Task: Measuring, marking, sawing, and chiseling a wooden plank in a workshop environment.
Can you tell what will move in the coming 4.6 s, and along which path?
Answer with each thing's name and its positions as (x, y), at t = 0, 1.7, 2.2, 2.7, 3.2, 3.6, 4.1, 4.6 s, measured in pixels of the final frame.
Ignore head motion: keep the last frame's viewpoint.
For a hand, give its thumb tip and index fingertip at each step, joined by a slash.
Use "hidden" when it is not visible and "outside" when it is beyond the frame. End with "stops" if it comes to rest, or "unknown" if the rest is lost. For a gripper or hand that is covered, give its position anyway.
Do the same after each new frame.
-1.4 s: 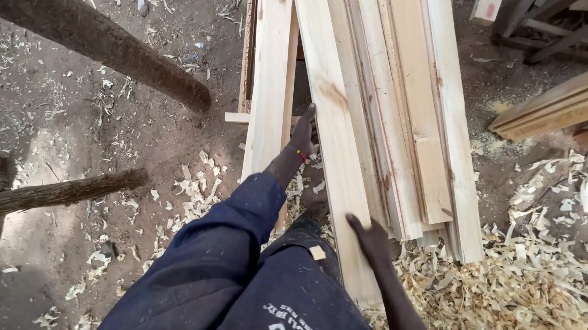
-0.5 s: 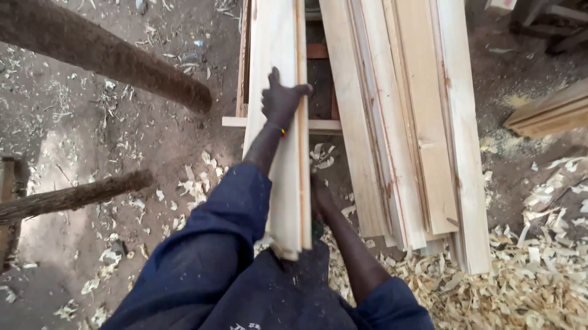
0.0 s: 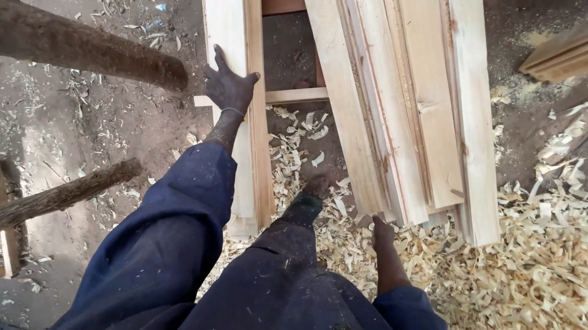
long pale grooved plank: (342, 103) (355, 241) outside outside outside outside stops
left hand: (259, 74)/(214, 46) (360, 237)/(367, 232) outside outside outside outside outside outside

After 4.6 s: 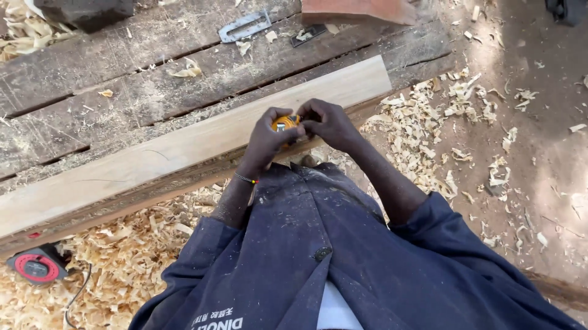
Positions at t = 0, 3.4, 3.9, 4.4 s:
orange tape measure: (285, 126) (270, 143) (276, 77) (332, 56)
left hand: (305, 130)/(290, 112) (278, 125)/(275, 122) (284, 50)/(284, 48) (329, 47)/(337, 46)
right hand: (300, 124)/(299, 115) (493, 250)/(489, 253) unknown

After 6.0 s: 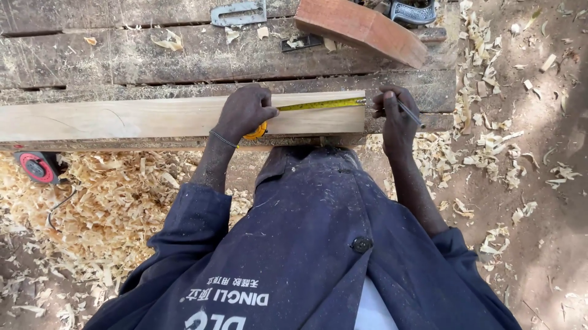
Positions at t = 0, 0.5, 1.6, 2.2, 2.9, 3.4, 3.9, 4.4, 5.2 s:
orange tape measure: (255, 129) (262, 132) (272, 131) (251, 65) (248, 75) stops
silver pen: (404, 109) (398, 104) (414, 88) (338, 27) (380, 102) (364, 130) (369, 131) stops
metal try square with black handle: (302, 42) (302, 42) (302, 42) (302, 42) (335, 72) (343, 109) stops
curved reddish wooden block: (362, 28) (362, 28) (359, 25) outside (300, 9) stops
left hand: (275, 113)/(265, 113) (274, 108)/(262, 110) (289, 107)/(284, 111) (238, 30)/(235, 34) (334, 111)/(338, 100) (336, 153)/(348, 119) stops
right hand: (387, 92)/(382, 90) (376, 98)/(371, 90) (397, 72)/(401, 57) (324, 28)/(342, 6) (363, 111)/(356, 113) (345, 135)/(342, 144) (349, 137)/(344, 143) stops

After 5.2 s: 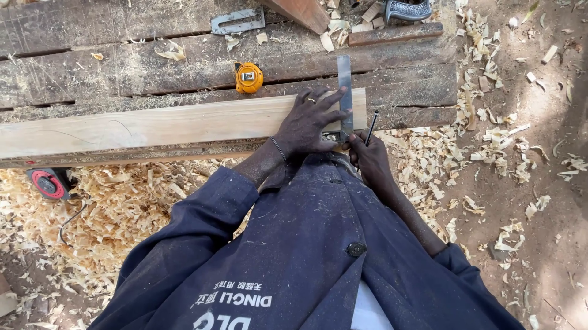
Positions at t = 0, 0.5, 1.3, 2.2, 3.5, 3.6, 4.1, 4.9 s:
long pale grooved plank: (184, 125) (184, 125) (184, 125) (175, 127) (178, 111) stops
silver pen: (371, 128) (383, 116) (371, 125) (386, 139) (367, 115) (365, 119) (367, 124) (352, 116)
metal try square with black handle: (345, 105) (344, 106) (343, 103) (369, 103) (348, 69) stops
left hand: (336, 145)/(347, 116) (335, 146)/(342, 118) (334, 146)/(343, 118) (335, 146)/(336, 91) (334, 129)/(350, 101) (331, 126)/(348, 104) stops
right hand: (353, 135)/(347, 138) (360, 111)/(365, 124) (359, 120)/(362, 126) (370, 137)/(363, 145) (350, 111)/(342, 121) (348, 114)/(341, 125) (350, 120)/(343, 128) (359, 109)/(350, 119)

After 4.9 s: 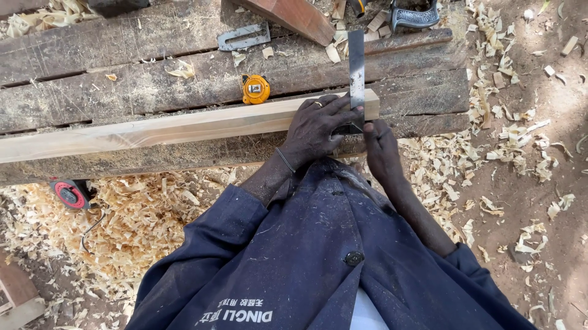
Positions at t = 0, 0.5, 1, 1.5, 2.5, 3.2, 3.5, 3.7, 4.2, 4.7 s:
long pale grooved plank: (190, 126) (192, 126) (185, 127) (173, 134) (177, 140) (179, 140) (184, 137) (185, 138) (182, 140) (176, 140)
silver pen: (362, 128) (391, 117) (390, 135) hidden hidden (380, 98) (399, 123) (407, 116) (376, 94) (376, 97)
metal try square with black handle: (357, 87) (356, 83) (356, 81) (380, 91) (383, 87) (344, 66) stops
left hand: (341, 138)/(357, 117) (341, 135)/(357, 114) (342, 132)/(357, 112) (348, 116)/(352, 92) (337, 92)/(331, 74) (343, 112)/(350, 88) (345, 112)/(351, 88) (346, 112)/(352, 87) (345, 111)/(351, 88) (346, 116)/(353, 95)
right hand: (368, 122)/(360, 130) (379, 106)/(381, 104) (374, 108)/(374, 111) (367, 122)/(360, 127) (383, 120)/(376, 128) (365, 95)/(357, 110) (411, 102)/(375, 112) (432, 100)/(389, 110) (369, 89)/(372, 86) (368, 91)/(371, 91)

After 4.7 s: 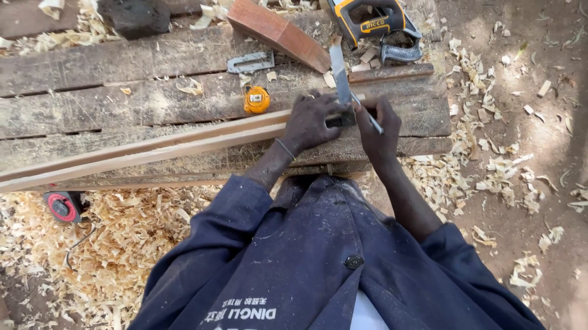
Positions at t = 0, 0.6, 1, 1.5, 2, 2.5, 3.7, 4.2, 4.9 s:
long pale grooved plank: (184, 144) (175, 146) (192, 150) (193, 140) (199, 157) (204, 153) (213, 153) stops
silver pen: (367, 114) (407, 147) (428, 165) (410, 182) (378, 194) (369, 161) (408, 115) (391, 114) (393, 128)
metal try square with black handle: (343, 87) (357, 96) (437, 107) (414, 113) (374, 129) (355, 120) (354, 113) stops
left hand: (341, 131)/(347, 112) (346, 141)/(340, 93) (351, 143)/(340, 123) (335, 133)/(338, 112) (349, 150)/(339, 129) (345, 159)/(357, 135) (351, 155)/(358, 128) (353, 149)/(361, 123) (353, 149)/(357, 124)
right hand: (360, 108)/(363, 108) (368, 128)/(363, 138) (433, 140)/(427, 149) (419, 149)/(414, 155) (381, 160)/(374, 160) (361, 149)/(354, 156) (426, 103)/(393, 108) (376, 98)/(379, 106) (373, 116)/(377, 121)

